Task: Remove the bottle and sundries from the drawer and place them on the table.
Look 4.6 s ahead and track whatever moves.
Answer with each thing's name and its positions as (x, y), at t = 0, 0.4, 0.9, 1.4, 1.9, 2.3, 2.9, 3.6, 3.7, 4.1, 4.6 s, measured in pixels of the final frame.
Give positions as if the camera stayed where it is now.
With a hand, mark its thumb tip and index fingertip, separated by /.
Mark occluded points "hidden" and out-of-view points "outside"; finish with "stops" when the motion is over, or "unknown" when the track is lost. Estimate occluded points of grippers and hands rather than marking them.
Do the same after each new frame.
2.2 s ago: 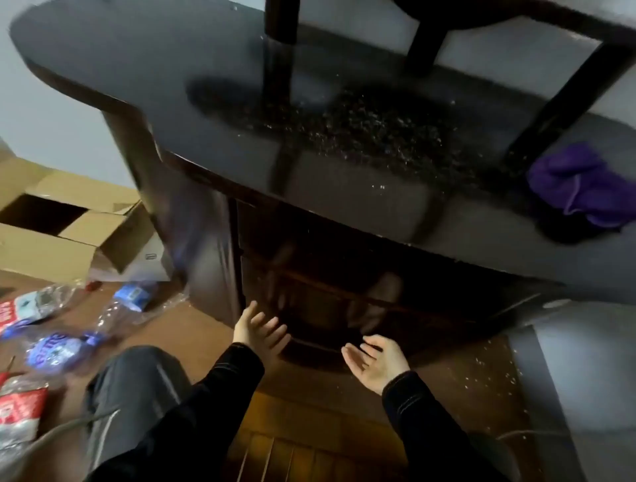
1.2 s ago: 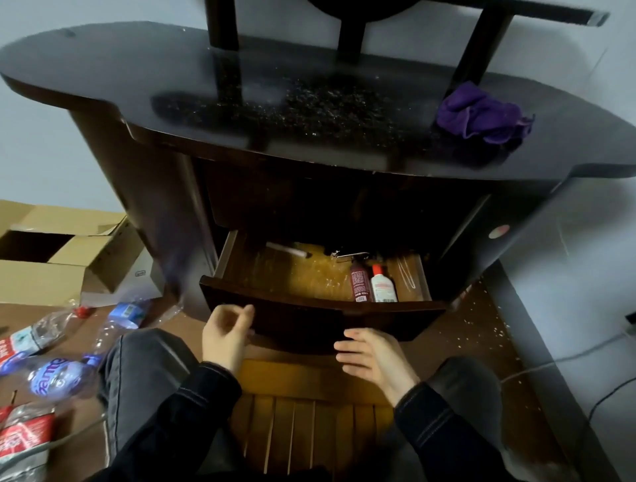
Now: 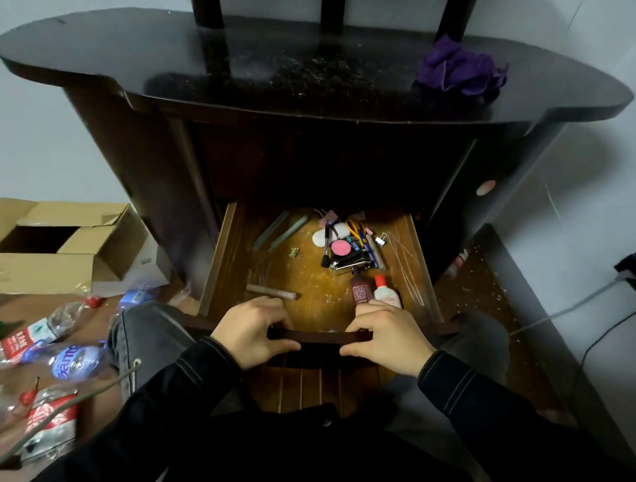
dark red spray bottle: (361, 291) (361, 291) (361, 291) (367, 297) (351, 266) (321, 252) (307, 227) outside outside outside outside
white bottle with red cap: (386, 295) (386, 295) (386, 295) (386, 295) (386, 295) (378, 313) (372, 270) (305, 48) (297, 51) (290, 43) (271, 42)
left hand: (300, 346)/(288, 331) (302, 350)/(288, 343) (299, 286)/(296, 286) (329, 296)/(325, 297) (356, 288)/(348, 275) (336, 268)/(329, 262) (329, 243)/(322, 228) outside outside (249, 49)/(237, 24) (250, 46)/(236, 24)
right hand: (337, 345)/(344, 330) (337, 347)/(347, 350) (350, 278)/(355, 260) (348, 294)/(361, 268) (371, 240)/(368, 245) (372, 308)/(382, 282) (345, 270)/(359, 264) (305, 24)/(318, 43) (304, 26)/(326, 27) (293, 76)/(287, 51) (277, 59)/(265, 26)

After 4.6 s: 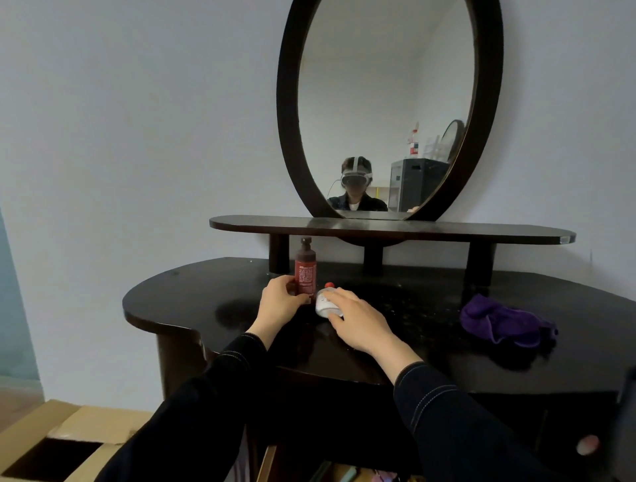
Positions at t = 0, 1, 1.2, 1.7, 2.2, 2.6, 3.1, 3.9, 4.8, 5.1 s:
small white oval bottle: outside outside outside outside outside outside outside (360, 301) (330, 286) (345, 289)
black and silver stapler: outside outside outside outside outside outside outside (422, 333) (375, 298) (374, 308)
left hand: (310, 298)/(300, 281) outside outside outside/(376, 478) outside outside/(377, 479) outside (364, 302)/(355, 299) (324, 284)/(321, 270) (344, 296)/(337, 269)
right hand: (332, 311)/(323, 286) outside outside outside outside outside outside (420, 327)/(424, 332) (373, 297)/(376, 292) (388, 289)/(384, 282)

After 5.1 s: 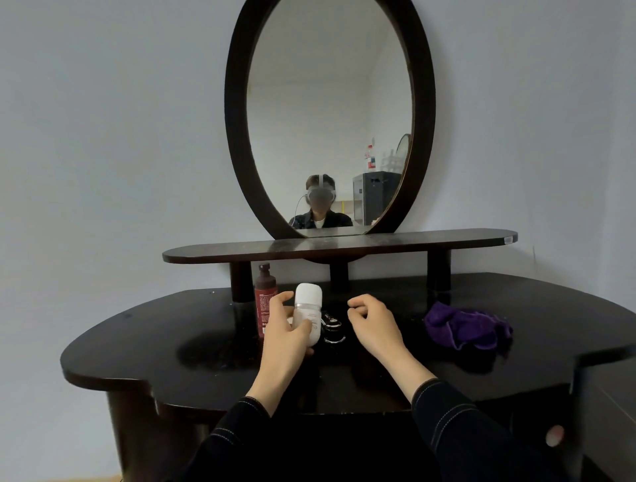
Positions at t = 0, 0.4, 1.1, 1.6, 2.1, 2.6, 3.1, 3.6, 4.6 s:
small white oval bottle: (307, 313) (333, 309) (347, 321) (346, 328) stops
left hand: (306, 321)/(296, 294) (332, 323)/(323, 300) (327, 346)/(330, 326) (322, 348)/(322, 331) outside outside outside outside outside
right hand: (351, 308)/(347, 300) (335, 300)/(335, 299) (344, 322)/(347, 317) (357, 339)/(360, 320) outside outside outside outside outside

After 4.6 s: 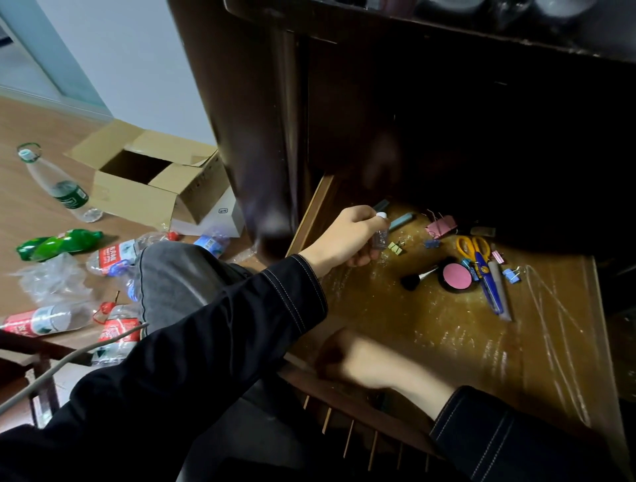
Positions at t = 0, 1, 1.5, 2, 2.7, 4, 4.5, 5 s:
clear nail polish bottle: (380, 231) (380, 228) (434, 206) outside outside outside stops
pale pink slim tube: (303, 364) (347, 331) (492, 242) outside outside stops
left hand: (385, 218)/(382, 230) (387, 216)/(382, 230) (439, 190)/(433, 204) outside outside outside (395, 247)/(403, 240) (364, 242)/(368, 217)
right hand: (325, 366)/(321, 346) (342, 316)/(332, 330) (488, 257)/(455, 232) outside outside outside (504, 266)/(496, 262) (462, 277)/(462, 279)

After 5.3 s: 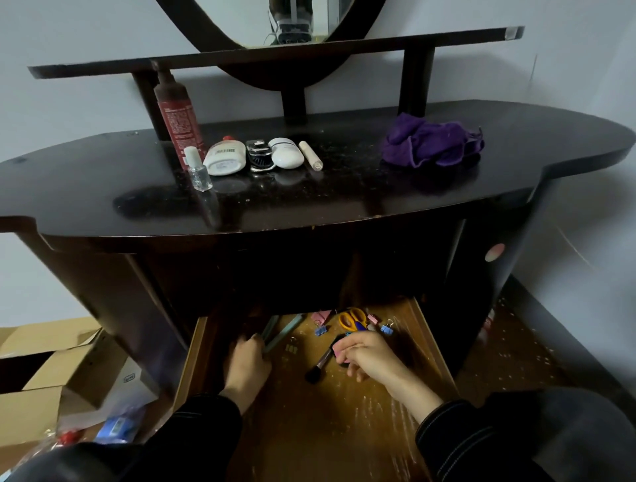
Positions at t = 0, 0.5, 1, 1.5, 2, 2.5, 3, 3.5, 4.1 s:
teal sealing clip: (283, 333) (336, 363) (357, 373) (381, 281) (372, 166) (319, 161) stops
teal sealing clip: (266, 332) (317, 384) (310, 388) (242, 236) (257, 152) (258, 144) (311, 143) (353, 132) (330, 156)
left hand: (260, 356)/(262, 345) (327, 398)/(321, 395) (317, 396)/(315, 394) (273, 259)/(271, 256) (271, 163)/(270, 165) (269, 160)/(271, 160) (284, 163)/(272, 152) (275, 161)/(273, 162) (270, 184)/(273, 184)
right hand: (345, 356)/(334, 352) (326, 353)/(328, 351) (346, 351)/(342, 363) (369, 243)/(346, 246) (361, 141)/(353, 149) (330, 160)/(316, 155) (311, 158)/(292, 148) (348, 130)/(356, 160) (348, 146)/(352, 151)

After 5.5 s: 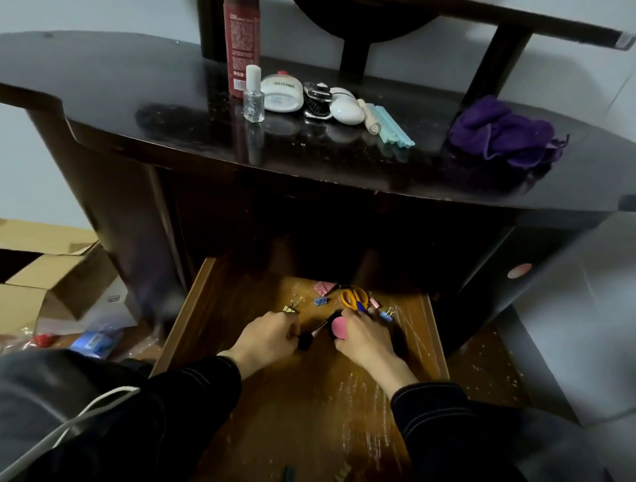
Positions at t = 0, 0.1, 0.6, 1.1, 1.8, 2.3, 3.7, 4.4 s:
round pink blush compact: (341, 327) (342, 326) (361, 308) (363, 300) (379, 125) (342, 116) (334, 121) (309, 109)
black makeup brush: (318, 330) (318, 330) (323, 326) (318, 323) (218, 183) (256, 126) (414, 113) (407, 114)
left hand: (292, 334)/(296, 331) (291, 334)/(296, 332) (318, 337)/(312, 320) (307, 316)/(312, 320) (184, 186)/(190, 186) (226, 146)/(233, 144) (353, 130)/(338, 116) (314, 166)/(316, 146)
right hand: (336, 336)/(346, 308) (335, 334)/(346, 308) (359, 300)/(352, 308) (360, 292)/(362, 294) (356, 136)/(368, 110) (358, 96)/(359, 96) (395, 110)/(405, 111) (437, 166)/(431, 156)

